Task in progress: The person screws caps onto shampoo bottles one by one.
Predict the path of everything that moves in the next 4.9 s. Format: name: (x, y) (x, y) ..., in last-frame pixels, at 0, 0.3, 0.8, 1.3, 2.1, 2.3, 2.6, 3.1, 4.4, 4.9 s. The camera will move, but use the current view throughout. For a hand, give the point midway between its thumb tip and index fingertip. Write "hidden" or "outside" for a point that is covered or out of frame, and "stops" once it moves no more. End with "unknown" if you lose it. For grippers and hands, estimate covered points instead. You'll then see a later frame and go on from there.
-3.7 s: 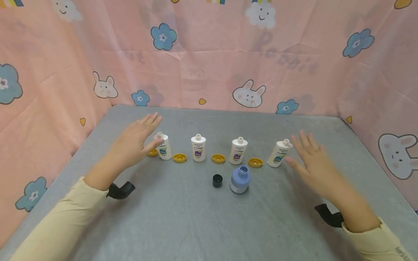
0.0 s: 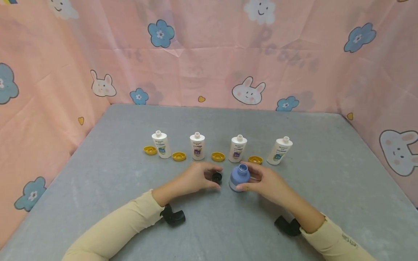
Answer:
blue shampoo bottle: (240, 178) (240, 178) (239, 178) (239, 170) (239, 169) (239, 169) (239, 170) (240, 171) (238, 173) (238, 174)
black bottle cap: (217, 178) (217, 177) (217, 178) (215, 163) (216, 154) (217, 155) (216, 154) (217, 154) (217, 153) (220, 155)
left hand: (227, 179) (228, 179) (226, 179) (224, 164) (225, 156) stops

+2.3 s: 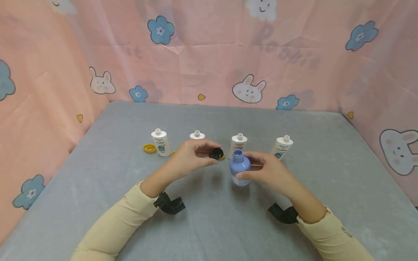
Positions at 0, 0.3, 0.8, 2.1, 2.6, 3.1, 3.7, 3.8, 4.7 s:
black bottle cap: (217, 154) (216, 153) (217, 153) (218, 152) (221, 154) (221, 157) (224, 160) stops

